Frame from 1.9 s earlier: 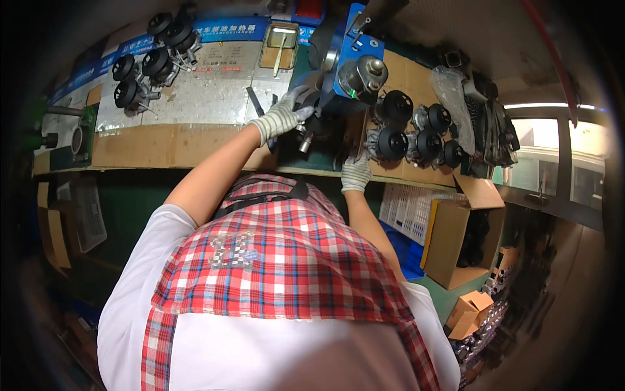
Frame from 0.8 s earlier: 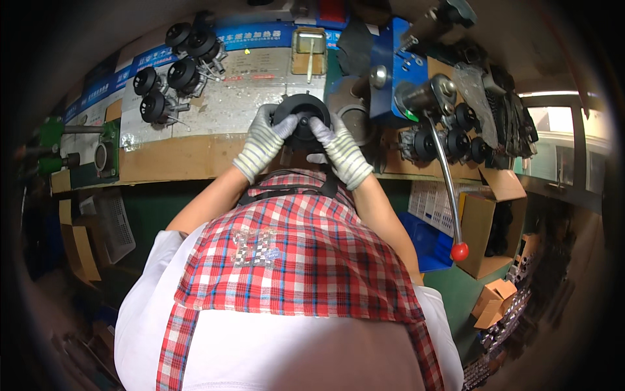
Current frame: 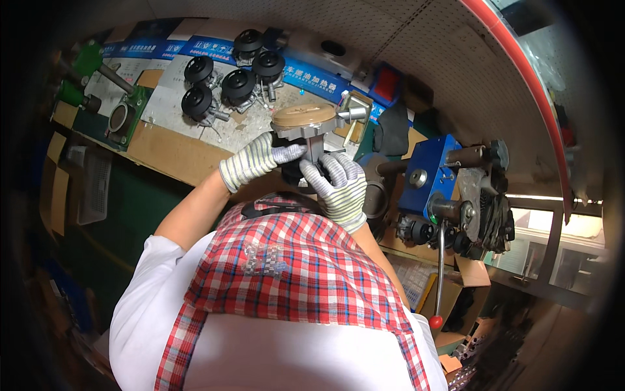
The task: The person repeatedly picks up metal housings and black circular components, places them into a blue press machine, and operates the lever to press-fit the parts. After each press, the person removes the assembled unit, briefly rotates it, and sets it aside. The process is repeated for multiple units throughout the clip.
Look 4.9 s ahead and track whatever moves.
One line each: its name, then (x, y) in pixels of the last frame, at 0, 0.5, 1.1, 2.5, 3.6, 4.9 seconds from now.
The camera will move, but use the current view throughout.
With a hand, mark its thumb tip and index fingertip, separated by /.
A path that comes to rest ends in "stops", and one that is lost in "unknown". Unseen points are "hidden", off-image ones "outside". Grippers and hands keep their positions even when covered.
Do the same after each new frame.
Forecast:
metal blower housing with black fan wheel: (309, 145) (312, 155) (305, 150) (305, 145) (302, 157) (267, 169)
left hand: (304, 149)/(309, 138) (304, 148)/(320, 145) (307, 149)/(309, 132) (306, 142)/(306, 127) (263, 125)/(275, 131) (263, 137)/(258, 149)
right hand: (315, 179)/(304, 164) (310, 188)/(329, 167) (318, 183)/(344, 146) (328, 175)/(349, 148) (331, 155)/(318, 155) (288, 145)/(283, 164)

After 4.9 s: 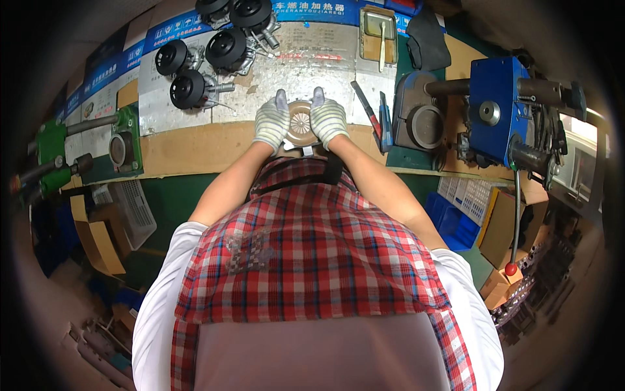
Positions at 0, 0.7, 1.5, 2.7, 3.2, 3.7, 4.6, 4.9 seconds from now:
metal blower housing with black fan wheel: (301, 124) (300, 79) (278, 114) (270, 114) (269, 113) (301, 103) (261, 80) (259, 73)
left hand: (282, 91)/(282, 105) (282, 115)/(285, 83) (265, 117)/(283, 81) (259, 115)/(276, 79) (254, 114)/(277, 82) (269, 117)/(288, 121) (181, 90)/(162, 72) (186, 79)/(175, 64)
right hand: (315, 90)/(316, 110) (332, 52)/(318, 63) (320, 142)/(345, 86) (341, 137)/(336, 118) (323, 149)/(327, 114) (302, 95)/(305, 65) (252, 75)/(243, 51) (253, 65)/(244, 45)

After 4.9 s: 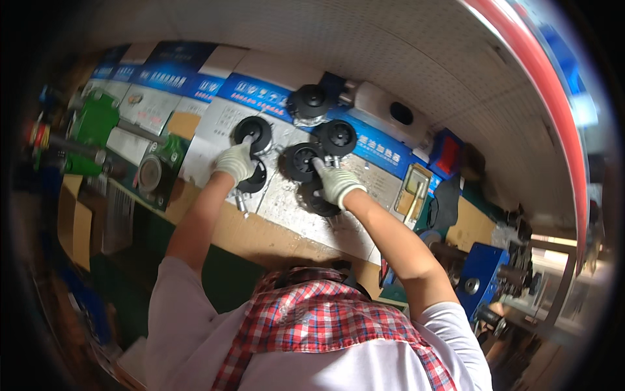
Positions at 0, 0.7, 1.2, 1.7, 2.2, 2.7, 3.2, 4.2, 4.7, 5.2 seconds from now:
metal blower housing with black fan wheel: (319, 197) (322, 243) (353, 364) outside outside outside outside hidden hidden hidden
metal blower housing with black fan wheel: (250, 176) (242, 200) (265, 245) (348, 342) outside outside outside hidden hidden hidden
metal blower housing with black fan wheel: (253, 135) (240, 155) (265, 201) (378, 329) outside outside outside hidden hidden hidden
metal blower housing with black fan wheel: (303, 162) (306, 209) (384, 357) outside outside outside outside hidden hidden hidden
left hand: (253, 163)/(247, 138) (241, 176)/(232, 150) (269, 225)/(260, 190) (358, 337)/(379, 322) outside outside outside (402, 380)/(411, 374) (318, 359)/(310, 349) (353, 360)/(348, 350)
right hand: (318, 188)/(315, 162) (308, 203)/(310, 201) (355, 364)/(369, 356) outside outside outside outside outside outside (440, 372)/(441, 367)

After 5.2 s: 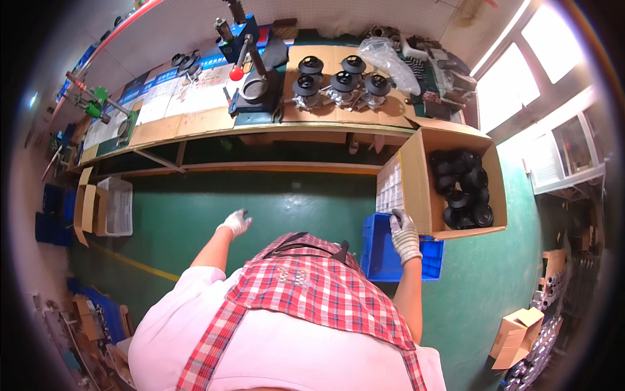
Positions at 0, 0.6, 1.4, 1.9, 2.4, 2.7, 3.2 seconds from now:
metal blower housing with black fan wheel: (190, 65) (190, 65) (190, 65) (196, 72) (178, 72) (181, 74) (194, 75)
metal blower housing with black fan wheel: (179, 62) (179, 62) (179, 62) (179, 62) (179, 62) (178, 65) (198, 59)
left hand: (251, 221)/(246, 211) (197, 249)/(193, 248) (166, 236)/(166, 238) (148, 227)/(150, 231) (140, 210)/(141, 216) (145, 225)/(145, 229) (143, 212)/(144, 216)
right hand: (392, 218)/(393, 212) (292, 190)/(296, 189) (192, 85)/(197, 90) (201, 64)/(213, 61) (182, 69)/(185, 61) (181, 72)/(189, 63) (199, 65)/(199, 65)

